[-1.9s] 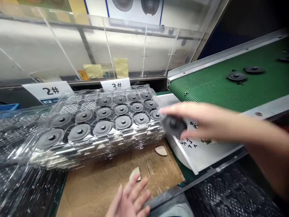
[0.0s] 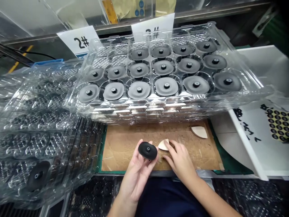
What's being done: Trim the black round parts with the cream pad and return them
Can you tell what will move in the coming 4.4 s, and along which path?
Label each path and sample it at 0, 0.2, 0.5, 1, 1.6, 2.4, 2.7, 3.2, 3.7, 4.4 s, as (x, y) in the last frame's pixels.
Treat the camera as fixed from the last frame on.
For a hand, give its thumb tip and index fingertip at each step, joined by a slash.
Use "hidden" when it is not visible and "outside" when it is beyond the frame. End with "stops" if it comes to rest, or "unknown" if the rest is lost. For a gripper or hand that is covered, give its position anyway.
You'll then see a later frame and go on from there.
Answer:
black round plastic part: (148, 150) (146, 149) (147, 152) (152, 166) (158, 171) (161, 170) (150, 158) (149, 157) (152, 162) (153, 161)
cream wedge-shaped pad: (163, 145) (161, 144) (165, 159) (157, 170) (169, 196) (174, 197) (178, 154) (181, 151) (165, 176) (165, 171)
left hand: (140, 152)/(142, 140) (137, 151)/(141, 140) (140, 155)/(143, 143) (158, 173)/(156, 156) (168, 190)/(161, 158) (168, 185)/(160, 153) (143, 166)/(145, 145) (139, 163)/(143, 144) (155, 183)/(148, 154) (157, 181)/(147, 153)
right hand: (165, 152)/(163, 142) (164, 144)/(160, 140) (167, 154)/(164, 152) (157, 174)/(147, 172) (171, 195)/(157, 192) (186, 188)/(174, 184) (180, 150)/(176, 141) (180, 153)/(176, 146) (172, 187)/(163, 187) (174, 180)/(167, 183)

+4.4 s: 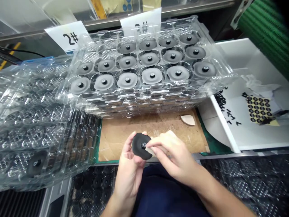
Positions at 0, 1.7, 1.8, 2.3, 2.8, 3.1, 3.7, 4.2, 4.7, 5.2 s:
black round plastic part: (143, 146) hidden (154, 160) (155, 163) (150, 158) (153, 149) (155, 148) (149, 136) (153, 137) (151, 148)
cream wedge-shaped pad: (151, 150) hidden (160, 127) (179, 137) (160, 157) (190, 143) (162, 142) (173, 139) (146, 144) (166, 131)
right hand: (157, 154)/(151, 158) (155, 153)/(143, 156) (164, 133)/(154, 131) (174, 143)/(167, 136) (168, 167)/(153, 164) (181, 152)/(176, 142) (166, 144)/(154, 140) (171, 138)/(167, 134) (159, 145)/(145, 139) (166, 130)/(159, 126)

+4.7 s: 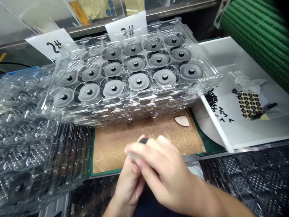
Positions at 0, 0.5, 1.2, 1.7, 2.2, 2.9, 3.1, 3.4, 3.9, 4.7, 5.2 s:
black round plastic part: (144, 145) (141, 159) (139, 155) (135, 168) (140, 175) (128, 172) (128, 171) (126, 172) (124, 167) (128, 148) (133, 155)
cream wedge-shaped pad: (134, 157) (158, 136) (160, 141) (158, 162) (148, 150) (150, 180) (154, 157) (148, 149) (147, 172) (162, 156) (137, 165)
left hand: (142, 157)/(142, 139) (128, 164)/(140, 142) (125, 159)/(134, 138) (124, 169)/(137, 146) (127, 181)/(146, 153) (132, 181)/(119, 151) (135, 188)/(115, 154) (122, 189)/(119, 152) (132, 187)/(113, 154) (119, 152)/(124, 139) (133, 158)/(133, 140)
right hand: (146, 157)/(133, 150) (158, 135)/(152, 131) (162, 148)/(154, 142) (159, 161)/(145, 161) (158, 166)/(144, 165) (157, 175)/(143, 175) (154, 177)/(140, 172) (153, 165)/(139, 163) (151, 174)/(136, 172) (164, 143)/(159, 155) (136, 158)/(126, 158)

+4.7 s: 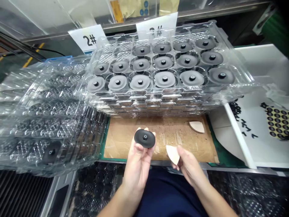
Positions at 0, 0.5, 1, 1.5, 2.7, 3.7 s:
black round plastic part: (145, 138) (150, 146) (158, 151) (160, 158) (161, 168) (152, 155)
cream wedge-shaped pad: (173, 154) (156, 154) (169, 143) (162, 135) hidden (163, 166)
left hand: (138, 140)/(141, 130) (151, 147)/(149, 132) (153, 159)/(153, 137) (153, 162)/(162, 142) (158, 161)/(157, 139) (150, 163)/(148, 136)
right hand: (177, 143)/(169, 154) (155, 148)/(146, 146) (174, 148)/(163, 145) (172, 140)/(160, 140) (168, 150)/(153, 152) (163, 152)/(153, 152)

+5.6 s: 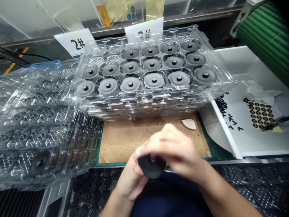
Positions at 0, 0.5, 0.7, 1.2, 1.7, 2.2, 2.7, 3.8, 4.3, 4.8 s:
black round plastic part: (152, 163) (153, 155) (154, 149) (146, 168) (134, 158) (149, 158) (155, 159) (164, 174) (167, 165) (177, 158)
cream wedge-shaped pad: hidden (169, 136) (161, 139) (133, 154) (165, 137) stops
left hand: (145, 160)/(152, 145) (144, 163)/(153, 141) (151, 163)/(156, 146) (145, 165)/(146, 142) (125, 173)/(127, 140) (150, 176)/(129, 142) (164, 178)/(139, 134) (171, 201)/(158, 139) (174, 185)/(158, 134) (178, 171)/(167, 134)
right hand: (158, 148)/(143, 152) (168, 140)/(162, 137) (159, 163)/(142, 164) (153, 150)/(139, 148) (162, 135)/(157, 132) (167, 142)/(161, 139) (168, 156)/(166, 151) (170, 183)/(164, 167) (176, 173)/(179, 170) (195, 160)/(190, 149)

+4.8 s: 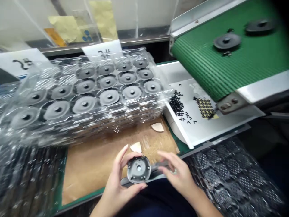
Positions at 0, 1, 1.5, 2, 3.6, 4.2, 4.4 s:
cream wedge-shaped pad: (136, 148) (136, 148) (136, 148) (136, 148) (122, 143) (116, 161) (95, 168)
black round plastic part: (227, 42) (227, 42) (221, 39) (162, 131) (108, 153) (112, 162) hidden
right hand: (160, 164)/(155, 153) outside (218, 35)/(224, 14) (165, 136)/(146, 96) (119, 146)/(114, 140) (116, 161)/(106, 162) (100, 165)/(90, 174)

